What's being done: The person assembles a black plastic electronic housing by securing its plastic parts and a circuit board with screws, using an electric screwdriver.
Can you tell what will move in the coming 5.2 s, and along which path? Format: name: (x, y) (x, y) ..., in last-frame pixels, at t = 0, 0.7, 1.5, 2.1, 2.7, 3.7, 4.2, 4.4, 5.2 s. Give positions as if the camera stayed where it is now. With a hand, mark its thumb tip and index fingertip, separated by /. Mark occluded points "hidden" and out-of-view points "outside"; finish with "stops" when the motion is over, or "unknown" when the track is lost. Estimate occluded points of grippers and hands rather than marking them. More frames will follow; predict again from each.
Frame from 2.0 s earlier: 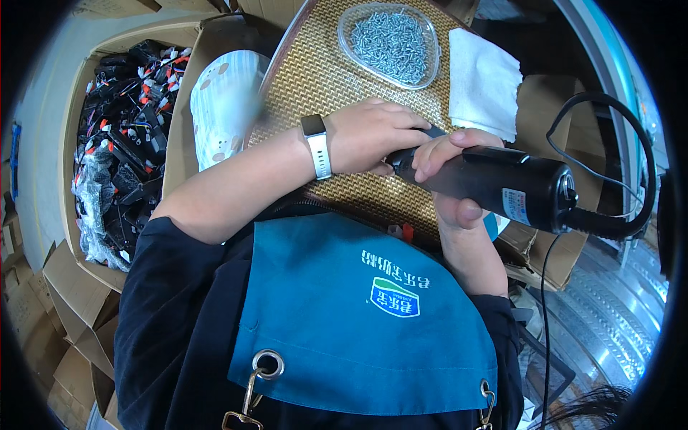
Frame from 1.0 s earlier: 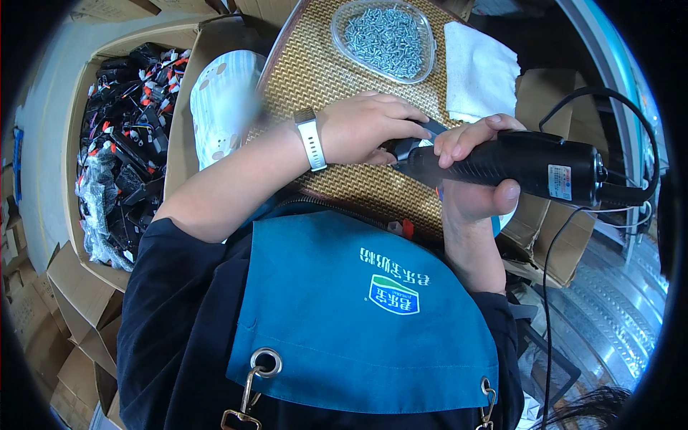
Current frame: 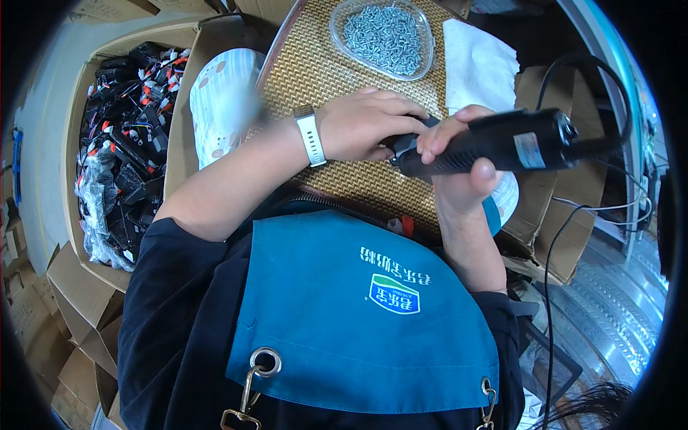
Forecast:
black electric screwdriver: (489, 144) (473, 79) (487, 81) (487, 81) (487, 81) (487, 81) (524, 87) (557, 164) (433, 106)
black plastic back cover: (412, 138) (412, 138) (412, 138) (412, 138) (412, 138) (412, 138) (439, 147) (442, 146) (443, 136)
left hand: (387, 151)/(423, 128) (321, 148)/(337, 108) (233, 153)/(215, 128) (235, 151)/(219, 126) (235, 151)/(219, 127) (377, 150)/(431, 100) (394, 155)/(434, 112) (401, 151)/(437, 107) (406, 152)/(435, 111)
right hand: (492, 168)/(461, 106) (473, 102)/(490, 71) (539, 124)/(551, 81) (555, 303)/(589, 287) (618, 316)/(656, 254) (480, 119)/(500, 91) (510, 131)/(529, 115) (561, 186)/(583, 144) (478, 181)/(506, 99)

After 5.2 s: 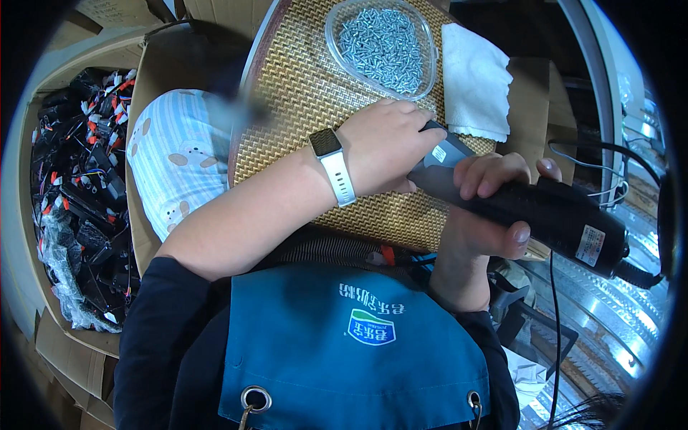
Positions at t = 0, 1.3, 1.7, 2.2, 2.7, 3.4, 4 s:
black electric screwdriver: (527, 212) (508, 239) (505, 245) (501, 255) (552, 267) (487, 137) (487, 137)
black plastic back cover: (443, 157) (445, 138) (440, 146) (454, 167) (454, 171) (468, 177) (449, 166)
black housing front with circuit board and cable: hidden (401, 121) (395, 123) (415, 198) (417, 214) (414, 212) (401, 204)
left hand: (407, 179)/(439, 133) (425, 175)/(426, 68) (429, 170)/(425, 80) (405, 165)/(424, 108) (399, 156)/(405, 151) (402, 145)/(408, 134) (398, 189)/(415, 166)
right hand: (524, 248)/(545, 153) (460, 282)/(452, 192) (466, 285)/(457, 191) (476, 291)/(458, 208) (528, 294)/(515, 218) (495, 185)/(485, 159) (471, 185)/(457, 160)

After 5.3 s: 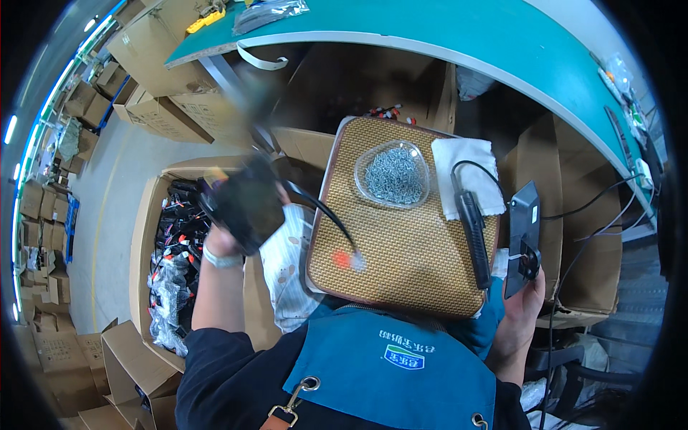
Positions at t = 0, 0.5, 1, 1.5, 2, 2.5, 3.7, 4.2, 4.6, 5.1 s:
black plastic back cover: (522, 239) (491, 241) (452, 185) (431, 174) (420, 179) (410, 200) (408, 200) (591, 190) (578, 243) hidden
black housing front with circuit board and cable: (245, 202) (314, 99) hidden hidden hidden hidden hidden hidden hidden hidden
left hand: (230, 239)/(270, 175) (306, 85)/(317, 95) (388, 139)/(396, 142) (387, 142)/(395, 146) (382, 146)/(395, 157) (380, 182)/(389, 167) (375, 179)/(385, 167) (290, 150)/(298, 127) (233, 216)/(226, 214) (255, 239)/(244, 236)
right hand: (538, 264)/(524, 239) (517, 268)/(507, 243) (478, 213)/(478, 191) (457, 205)/(464, 182) (445, 219)/(436, 205) (417, 146)/(413, 142) (413, 147)/(412, 140) (599, 222)/(599, 216) (592, 254)/(596, 259) (491, 217)/(500, 201)

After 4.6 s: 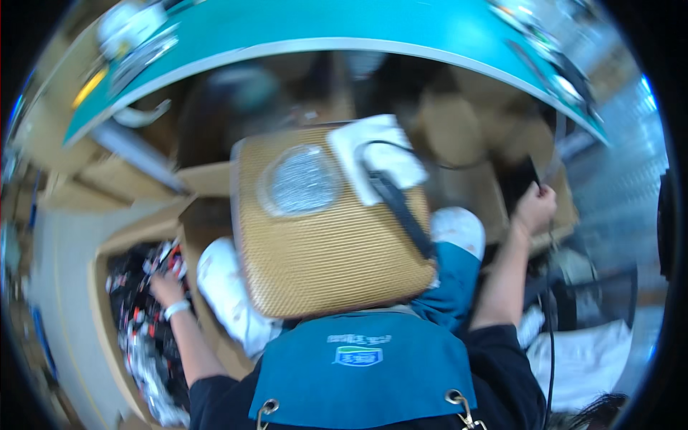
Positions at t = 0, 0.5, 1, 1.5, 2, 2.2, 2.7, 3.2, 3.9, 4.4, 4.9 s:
black electric screwdriver: (402, 213) (403, 223) (409, 222) (394, 242) (399, 235) (402, 231) (413, 233) (459, 234) (499, 223) (437, 166) (411, 181)
black electronic housing with cable: hidden hidden hidden (171, 301) (177, 302) (161, 299) (84, 365) (162, 408) (362, 251) (381, 248) (378, 263)
left hand: (170, 270)/(163, 271) (199, 286)/(189, 286) (210, 333)/(196, 323) (188, 302)/(177, 315) (203, 305)/(171, 309) (184, 304)/(150, 306) (99, 361)/(77, 383) (134, 376)/(127, 429) (349, 275)/(360, 230) (385, 254)/(380, 215) (382, 250)/(384, 213)
right hand: (536, 186)/(542, 188) (419, 187)/(423, 168) (421, 187)/(420, 164) (436, 184)/(406, 183) (434, 190)/(407, 184) (433, 191)/(406, 184) (424, 194)/(401, 186) (453, 186)/(433, 178) (438, 172)/(450, 150) (493, 175)/(467, 140) (467, 189)/(436, 148)

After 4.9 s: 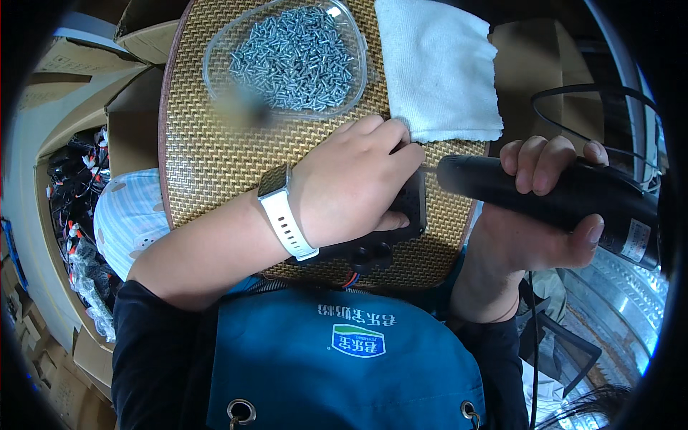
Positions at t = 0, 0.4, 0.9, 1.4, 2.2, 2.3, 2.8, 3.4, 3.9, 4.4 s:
black electric screwdriver: (554, 193) (543, 193) (538, 197) (551, 207) (546, 290) (542, 298) (341, 238) (289, 297) (459, 322) (455, 278)
black electronic housing with cable: (376, 220) (374, 222) (375, 225) (368, 224) (345, 222) (345, 222) (332, 224) (334, 225) (340, 221) (353, 220)
left hand: (392, 210)/(418, 156) (388, 208)/(415, 154) (386, 209)/(414, 154) (399, 188)/(417, 161) (288, 158)/(288, 110) (283, 188)/(280, 138) (291, 234)/(280, 189) (288, 212)/(285, 185) (289, 185)/(288, 175) (293, 193)/(296, 181)
right hand: (598, 258)/(589, 142) (583, 269)/(584, 146) (565, 281)/(566, 145) (602, 282)/(603, 168) (582, 371)/(629, 241) (572, 382)/(626, 239) (383, 363)/(347, 72) (330, 394)/(270, 174) (508, 419)/(552, 293) (531, 315)/(500, 224)

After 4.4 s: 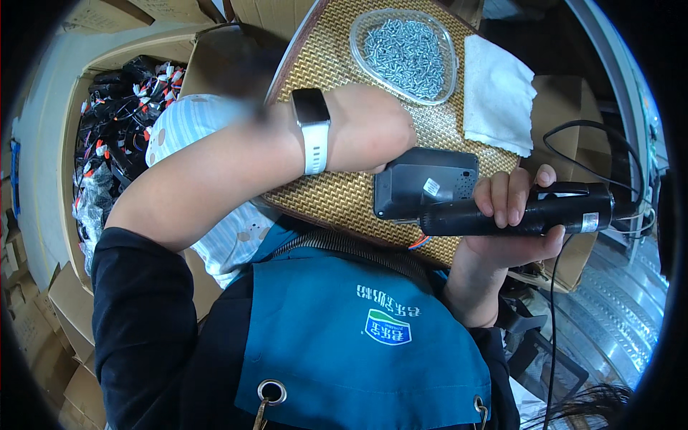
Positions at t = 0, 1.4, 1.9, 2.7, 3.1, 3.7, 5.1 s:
black electric screwdriver: (516, 213) (560, 221) (558, 219) (573, 267) (484, 225) (471, 218) (559, 241)
black electronic housing with cable: (426, 184) (424, 154) (425, 153) (426, 155) (416, 151) (416, 150) (431, 153)
left hand: (380, 152)/(384, 143) (390, 183)/(438, 146) (390, 181)/(436, 146) (388, 177)/(444, 143) (368, 180)/(419, 141) (371, 179)/(419, 140) (426, 198)/(466, 156)
right hand: (565, 239)/(544, 174) (574, 229)/(570, 173) (553, 224)/(559, 173) (592, 330)/(616, 251) (479, 300)/(500, 161) (472, 295)/(480, 169) (572, 263)/(579, 209)

